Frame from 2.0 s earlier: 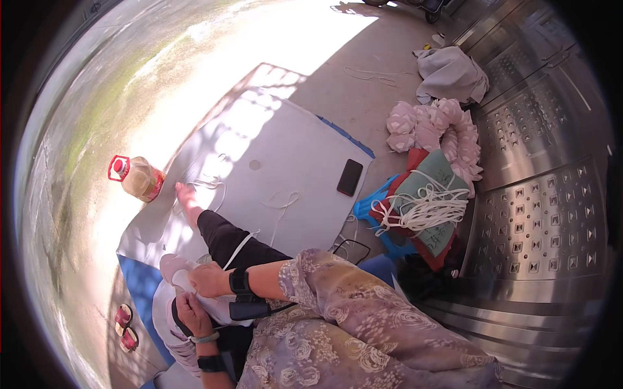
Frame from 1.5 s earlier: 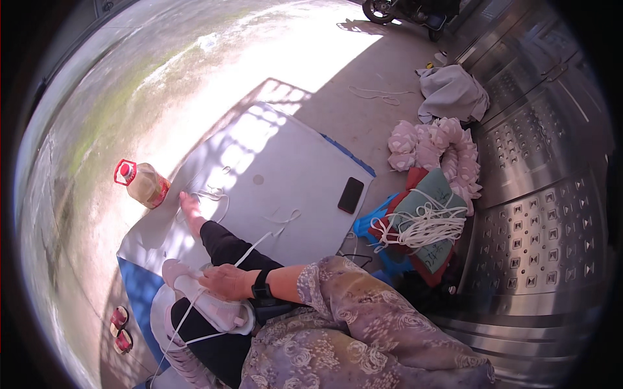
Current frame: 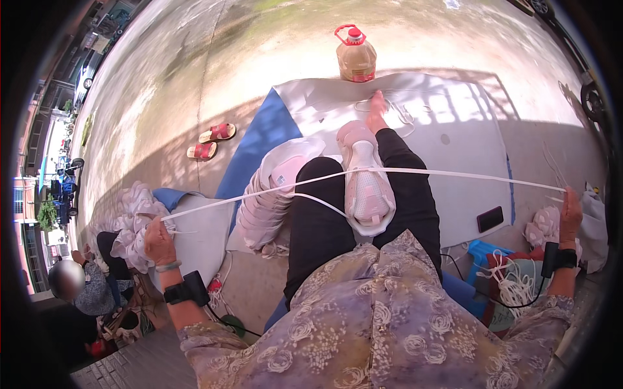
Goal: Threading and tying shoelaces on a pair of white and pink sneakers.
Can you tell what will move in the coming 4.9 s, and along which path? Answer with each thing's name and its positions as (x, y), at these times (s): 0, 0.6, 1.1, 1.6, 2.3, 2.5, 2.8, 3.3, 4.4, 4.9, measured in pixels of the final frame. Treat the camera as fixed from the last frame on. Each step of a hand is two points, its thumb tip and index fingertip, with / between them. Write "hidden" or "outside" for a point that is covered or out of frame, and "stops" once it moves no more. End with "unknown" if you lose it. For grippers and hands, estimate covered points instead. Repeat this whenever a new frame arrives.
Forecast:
white shoelace: (365, 169) (359, 170) (365, 171) (369, 166) (367, 167) (363, 169) (347, 177) (348, 179) (345, 163) (348, 162)
left hand: (160, 223)/(158, 218) (152, 220)/(157, 226) (361, 186)/(360, 187) (361, 184)/(365, 178) (360, 185)/(364, 175) (353, 180)/(358, 176) (328, 153)/(333, 151) (349, 189)/(350, 193) (345, 168)/(345, 177) (350, 169)/(343, 171)
right hand: (568, 196)/(569, 187) (552, 181)/(548, 188) (391, 176)/(391, 184) (380, 164)/(379, 165) (375, 170)/(376, 166) (375, 167)/(380, 168) (358, 178)/(356, 185) (356, 196)/(356, 208) (370, 187)/(359, 168) (370, 186)/(360, 166)

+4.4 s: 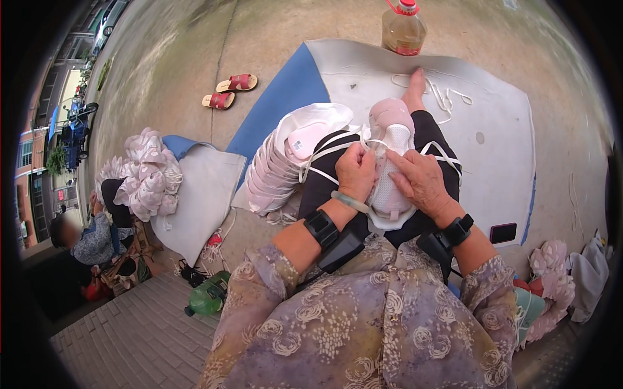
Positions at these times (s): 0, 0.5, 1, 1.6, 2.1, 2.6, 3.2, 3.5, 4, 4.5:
white shoelace: (375, 144) (378, 143) (379, 145) (378, 147) (376, 151) (380, 151) (393, 157) (397, 158) (389, 156) (390, 156)
left hand: (373, 149)/(371, 159) (378, 151)/(370, 151) (382, 181)/(379, 150) (374, 170)/(370, 160) (370, 164)/(378, 158) (375, 165)/(381, 157) (376, 172)/(373, 159) (383, 160)/(387, 152) (359, 144)/(368, 125) (367, 157)/(369, 148)
right hand: (397, 178)/(390, 154) (397, 177)/(391, 153) (390, 175)/(385, 158) (384, 168)/(386, 150) (386, 167)/(385, 161) (387, 171)/(388, 173) (473, 235)/(480, 236) (425, 187)/(432, 180) (440, 226)/(445, 228) (460, 227)/(468, 218)

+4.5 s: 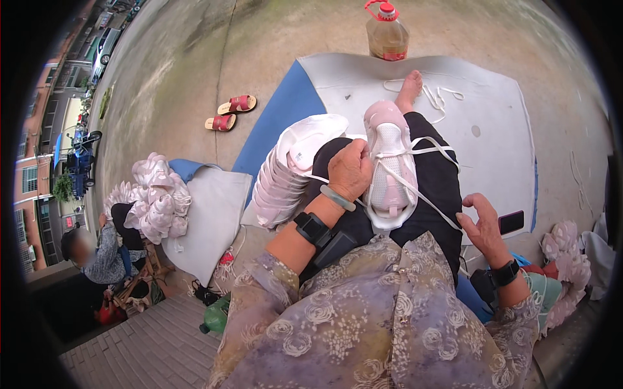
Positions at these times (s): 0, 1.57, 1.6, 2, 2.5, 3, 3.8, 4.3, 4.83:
white shoelace: (386, 157) (382, 155) (383, 155) (383, 156) (381, 156) (382, 158) (400, 155) (402, 156) (405, 157)
left hand: (363, 160)/(365, 151) (373, 160)/(373, 155) (374, 160)/(374, 156) (378, 155)/(371, 159) (371, 158)/(368, 150) (371, 168)/(364, 146) (390, 159)/(378, 129) (395, 161)/(379, 120) (393, 162)/(390, 148)
right hand: (463, 216)/(469, 207) (398, 195)/(417, 178) (399, 195)/(417, 178) (397, 196)/(419, 181) (408, 190)/(419, 190) (425, 229)/(418, 216) (394, 175)/(406, 147) (405, 172)/(408, 145) (407, 176)/(410, 155)

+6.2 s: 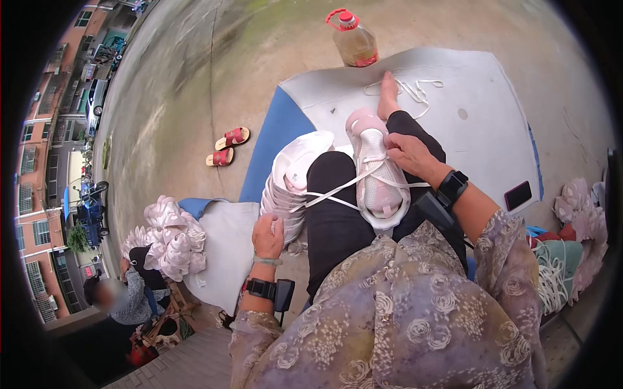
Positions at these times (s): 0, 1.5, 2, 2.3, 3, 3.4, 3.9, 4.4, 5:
white shoelace: (377, 163) (380, 165) (370, 153) (363, 140) (376, 163) (376, 162) (377, 161) (375, 163) (372, 168)
left hand: (279, 221)/(276, 219) (340, 219)/(336, 225) (336, 135)/(340, 148) (329, 111)/(332, 126) (282, 213)/(281, 211) (243, 240)/(244, 237) (210, 263)/(209, 263) (225, 225)/(220, 216) (371, 199)/(368, 197)
right hand: (394, 148)/(389, 146) (404, 176)/(400, 161) (381, 172)/(393, 168) (378, 159)/(380, 158) (463, 185)/(464, 179) (541, 193)/(540, 187) (592, 225)/(594, 220) (523, 194)/(525, 196) (386, 195)/(383, 189)

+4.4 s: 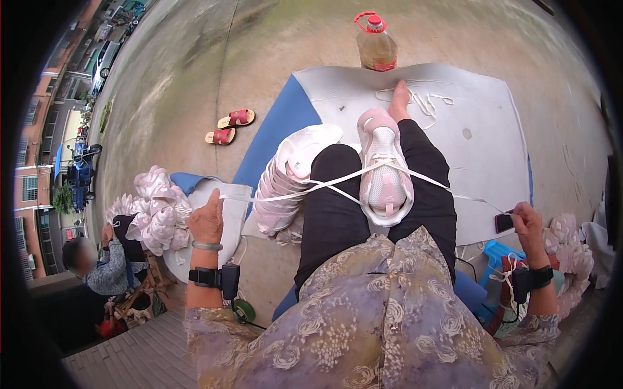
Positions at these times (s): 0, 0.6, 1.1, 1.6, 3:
white shoelace: (384, 162) (380, 167) (382, 167) (367, 160) (410, 179)
left hand: (220, 201)/(217, 192) (374, 196)/(371, 194) (376, 174)/(380, 170) (363, 157)/(366, 157) (394, 192)/(401, 203)
right hand: (516, 216)/(518, 218) (390, 194)/(387, 189) (384, 183)/(381, 186) (371, 176)/(370, 171) (506, 84)/(500, 91)

